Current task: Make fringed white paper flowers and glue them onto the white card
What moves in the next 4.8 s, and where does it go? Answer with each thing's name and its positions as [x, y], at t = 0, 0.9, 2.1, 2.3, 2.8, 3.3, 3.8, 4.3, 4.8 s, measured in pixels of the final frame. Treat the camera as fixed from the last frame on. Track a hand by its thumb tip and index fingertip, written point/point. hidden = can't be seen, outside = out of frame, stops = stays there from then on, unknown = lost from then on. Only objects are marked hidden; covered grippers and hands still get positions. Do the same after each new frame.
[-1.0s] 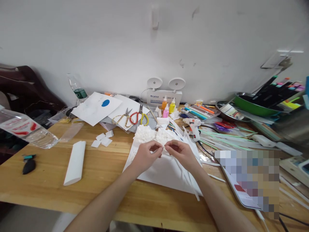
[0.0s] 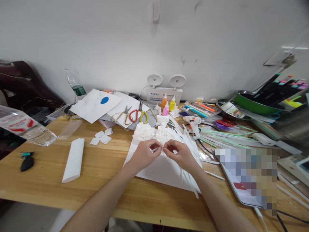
left hand: [159, 149]/[162, 150] [162, 149]/[165, 149] [162, 146]/[165, 147] [162, 146]/[165, 146] [162, 146]/[166, 145] [163, 146]/[165, 143] [161, 145]/[164, 146] [162, 145]/[166, 144] [161, 144]/[163, 144]
right hand: [165, 149]/[165, 152] [164, 147]/[164, 148] [164, 147]/[164, 148] [164, 146]/[164, 148] [165, 145]/[165, 146] [166, 145]/[165, 146] [163, 147]/[163, 148] [165, 144]/[165, 144] [165, 146]/[164, 148]

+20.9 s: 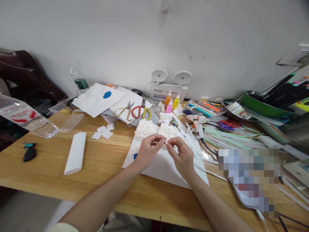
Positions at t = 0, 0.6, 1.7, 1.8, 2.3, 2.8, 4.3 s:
white hot glue gun: [198, 121] [198, 121] [198, 121] [198, 121] [198, 121] [198, 121] [214, 117]
right hand: [168, 144]/[167, 145] [169, 143]/[168, 144] [171, 142]/[170, 143] [171, 142]/[170, 143] [170, 142]/[169, 144] [169, 143]/[167, 141] [208, 118]/[206, 124]

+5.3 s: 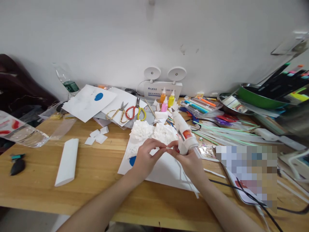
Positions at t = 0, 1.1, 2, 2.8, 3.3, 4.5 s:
small rolled white fringed paper strip: [168, 148] [169, 148] [156, 139] stops
white hot glue gun: [184, 133] [191, 134] [199, 134] [189, 148] stops
left hand: [167, 148]/[167, 149] [168, 149]/[168, 149] [155, 140]/[156, 141] [154, 138]/[154, 138] stops
right hand: [168, 148]/[172, 146] [170, 149]/[171, 149] [187, 139]/[182, 139] [179, 155]/[181, 161] stops

